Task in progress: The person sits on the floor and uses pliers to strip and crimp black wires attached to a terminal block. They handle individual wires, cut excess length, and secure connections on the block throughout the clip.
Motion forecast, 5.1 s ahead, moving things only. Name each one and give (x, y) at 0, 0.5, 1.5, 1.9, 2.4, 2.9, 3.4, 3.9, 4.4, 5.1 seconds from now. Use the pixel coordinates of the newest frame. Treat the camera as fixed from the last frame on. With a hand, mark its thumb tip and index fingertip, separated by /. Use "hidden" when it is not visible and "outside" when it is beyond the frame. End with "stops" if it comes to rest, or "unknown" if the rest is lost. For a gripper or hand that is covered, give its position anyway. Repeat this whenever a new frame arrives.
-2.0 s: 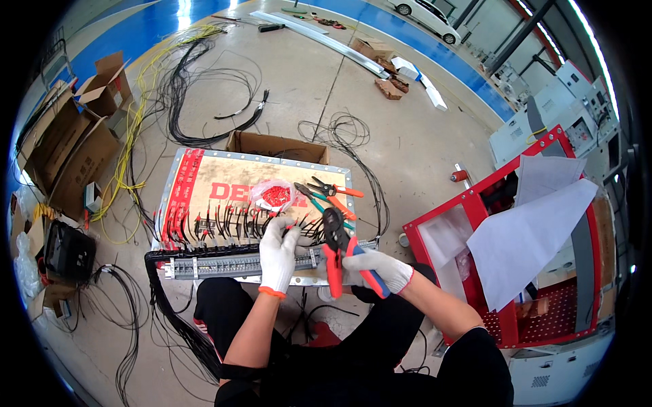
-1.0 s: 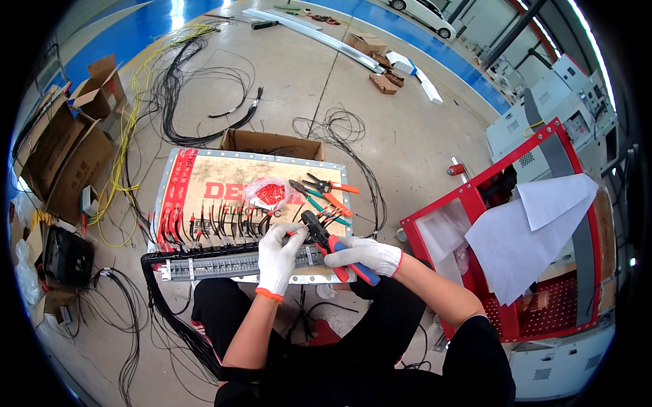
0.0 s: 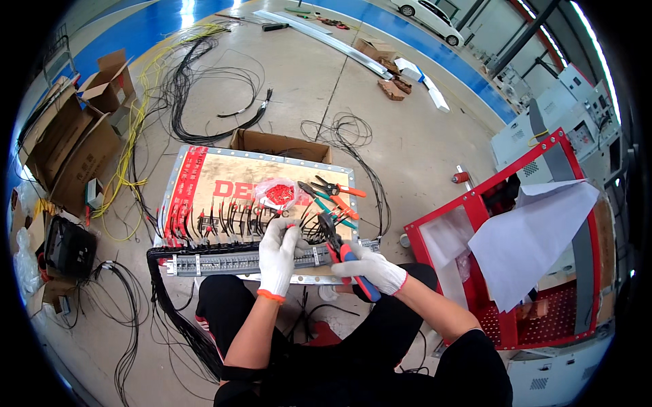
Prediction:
red and blue crimping pliers: (340, 249) (327, 243) (335, 249) (346, 326) (336, 282) (328, 250) (324, 247) (333, 248) (325, 247) (326, 247)
left hand: (298, 228)/(296, 222) (300, 232)/(298, 226) (306, 234)/(301, 228) (294, 228)/(287, 226) (300, 236)/(298, 231) (305, 237)/(304, 233) (305, 237)/(304, 235) (290, 231)/(289, 226) (299, 233)/(297, 228) (301, 234)/(299, 229)
right hand: (333, 266)/(335, 258) (324, 263)/(326, 258) (336, 259)/(327, 259) (350, 335)/(337, 335) (340, 307)/(334, 291) (331, 275)/(326, 262) (325, 274)/(330, 255) (332, 265)/(326, 263) (323, 269)/(326, 261) (323, 270)/(329, 253)

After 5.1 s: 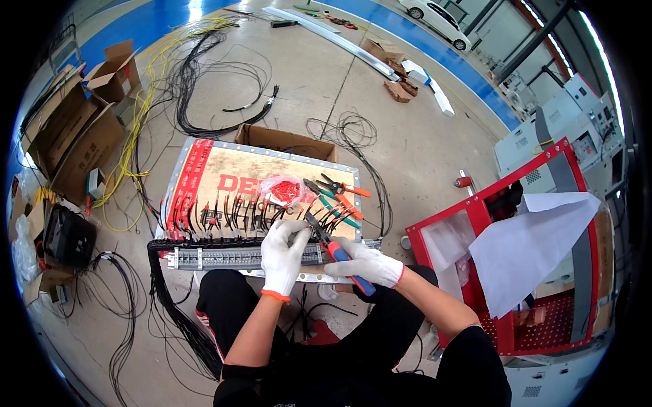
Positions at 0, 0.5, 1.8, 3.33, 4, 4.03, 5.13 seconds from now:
red and blue crimping pliers: (331, 246) (326, 239) (314, 232) (311, 235) (307, 228) (307, 228) (341, 322)
left hand: (306, 232)/(305, 227) (306, 231)/(304, 226) (288, 227)/(288, 218) (283, 221)/(282, 215) (286, 222)/(284, 218) stops
right hand: (328, 269)/(333, 252) (323, 267)/(330, 258) (315, 247)/(316, 241) (304, 248)/(308, 250) (313, 255)/(318, 234) (314, 254)/(318, 234) (347, 328)/(332, 331)

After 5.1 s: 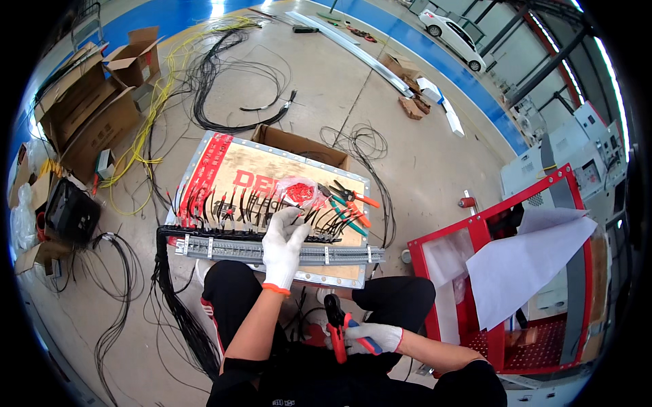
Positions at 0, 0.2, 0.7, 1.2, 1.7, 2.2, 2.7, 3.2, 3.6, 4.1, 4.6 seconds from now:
red and blue crimping pliers: (339, 325) (336, 334) (332, 242) (328, 235) (333, 237) (314, 242) (313, 228) (311, 227) (309, 236) (348, 270) hidden
left hand: (302, 221)/(299, 213) (297, 224)/(300, 219) (307, 225)/(306, 221) (307, 227)/(306, 223) (302, 224)/(301, 219) (282, 216)/(275, 205) (291, 219)/(288, 211) (291, 224)/(289, 219) (286, 224)/(286, 220) (298, 212)/(295, 196) (411, 256)/(416, 244)
right hand: (346, 330)/(329, 332) (341, 347)/(328, 346) (333, 266)/(330, 250) (334, 264)/(337, 239) (333, 256)/(331, 248) (317, 256)/(314, 257) (316, 243)/(316, 239) (315, 253)/(321, 242) (306, 259)/(313, 251) (345, 274)/(331, 267) (374, 343)/(365, 333)

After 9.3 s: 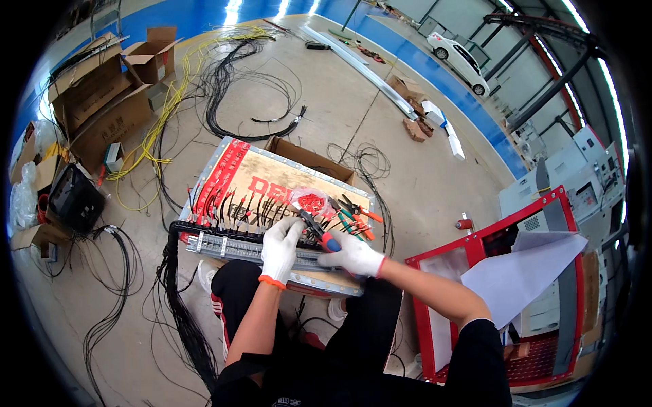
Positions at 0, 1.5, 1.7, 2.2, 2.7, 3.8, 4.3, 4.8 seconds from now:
red and blue crimping pliers: (319, 232) (315, 237) (315, 236) (307, 233) (309, 241) (311, 234) (313, 241) (313, 243)
left hand: (300, 225)/(302, 223) (287, 230)/(287, 221) (286, 230)/(285, 222) (284, 231)/(284, 224) (277, 224)/(274, 219) (282, 226)/(279, 216) (287, 227)/(287, 221) (289, 231)/(286, 226)
right hand: (322, 258)/(331, 248) (317, 253)/(317, 250) (315, 256)/(321, 248) (309, 259)/(320, 254) (307, 257)/(307, 257) (305, 251)/(309, 245) (311, 253)/(310, 255) (309, 261)/(317, 245)

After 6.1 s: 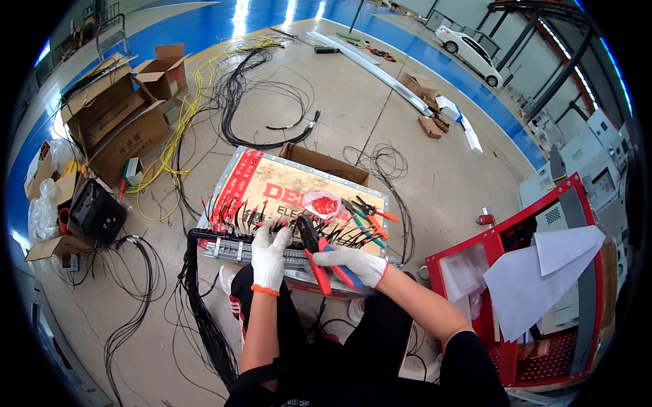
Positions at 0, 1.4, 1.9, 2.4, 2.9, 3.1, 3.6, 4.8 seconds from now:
red and blue crimping pliers: (316, 250) (324, 233) (315, 234) (313, 236) (309, 234) (309, 231) (329, 255) (316, 244)
right hand: (313, 256)/(313, 261) (317, 248)/(320, 243) (312, 247)/(318, 248) (310, 247)/(320, 251) (315, 256)/(321, 245) (311, 255)/(320, 246) (335, 257)/(321, 261) (313, 264)/(319, 245)

